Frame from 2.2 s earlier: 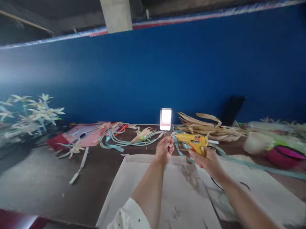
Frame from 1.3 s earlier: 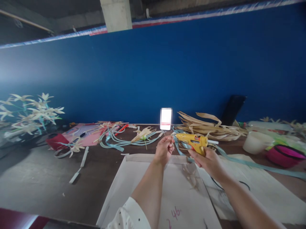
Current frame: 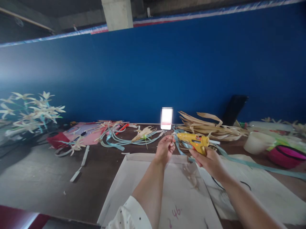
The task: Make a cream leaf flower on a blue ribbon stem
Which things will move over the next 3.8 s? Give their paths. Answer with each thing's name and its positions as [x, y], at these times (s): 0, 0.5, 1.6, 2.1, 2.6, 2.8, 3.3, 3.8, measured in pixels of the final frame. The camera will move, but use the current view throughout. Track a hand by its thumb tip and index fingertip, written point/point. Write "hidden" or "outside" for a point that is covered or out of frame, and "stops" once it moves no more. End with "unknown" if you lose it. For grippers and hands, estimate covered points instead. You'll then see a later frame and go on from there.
yellow hot glue gun: [197, 141] [200, 140] [250, 163] [249, 165] [250, 168] stops
left hand: [173, 137]/[172, 139] [173, 136]/[172, 139] [175, 139]/[173, 139] [175, 138]/[175, 139] [176, 138]/[175, 140] [175, 137]/[174, 140] [177, 138]/[177, 141] [180, 140]/[179, 143]
right hand: [191, 150]/[199, 161] [193, 147]/[192, 149] [245, 159]/[245, 164] [250, 163]/[248, 161] unknown

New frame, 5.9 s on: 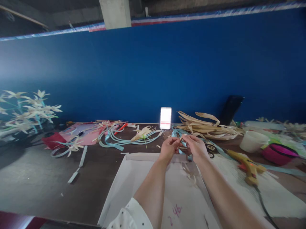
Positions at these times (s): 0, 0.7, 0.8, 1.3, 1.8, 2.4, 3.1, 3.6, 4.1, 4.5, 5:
left hand: [180, 139]/[180, 141] [180, 139]/[179, 142] [179, 139]/[178, 142] [179, 138]/[178, 142] [177, 137]/[177, 142] [174, 136]/[173, 138] [176, 136]/[177, 137] stops
right hand: [182, 135]/[183, 138] [182, 135]/[182, 139] [181, 136]/[180, 138] [179, 139]/[177, 139] [179, 140]/[176, 138] [176, 139]/[175, 139] stops

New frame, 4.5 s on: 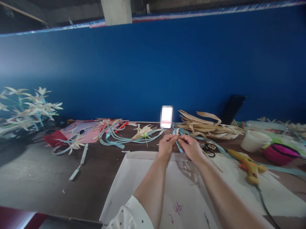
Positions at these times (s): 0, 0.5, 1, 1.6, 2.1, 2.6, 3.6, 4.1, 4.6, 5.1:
small cream leaf petal: hidden hidden hidden hidden hidden [192, 173] [184, 133] stops
right hand: [178, 139]/[177, 140] [178, 138]/[177, 139] [178, 138]/[177, 139] [190, 129]/[189, 128] [198, 163]/[195, 166] [199, 176]/[195, 178] [182, 133]/[184, 134] [183, 136]/[185, 137] stops

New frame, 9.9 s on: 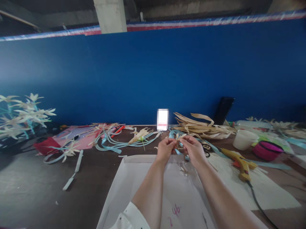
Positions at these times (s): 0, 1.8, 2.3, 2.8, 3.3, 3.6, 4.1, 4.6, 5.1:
yellow hot glue gun: [241, 163] [241, 163] [232, 153] [223, 144] [215, 136] [199, 142] [197, 146] stops
small cream leaf petal: [182, 137] [178, 138] [179, 139] [179, 140] [175, 137] stops
right hand: [180, 138]/[181, 139] [215, 140]/[213, 138] unknown

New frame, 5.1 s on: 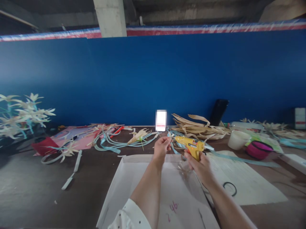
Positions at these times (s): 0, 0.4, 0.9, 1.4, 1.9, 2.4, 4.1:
right hand: [186, 153]/[185, 151] [186, 154]/[186, 152] [186, 154]/[186, 153] [185, 154]/[186, 155] [185, 155]/[186, 157] stops

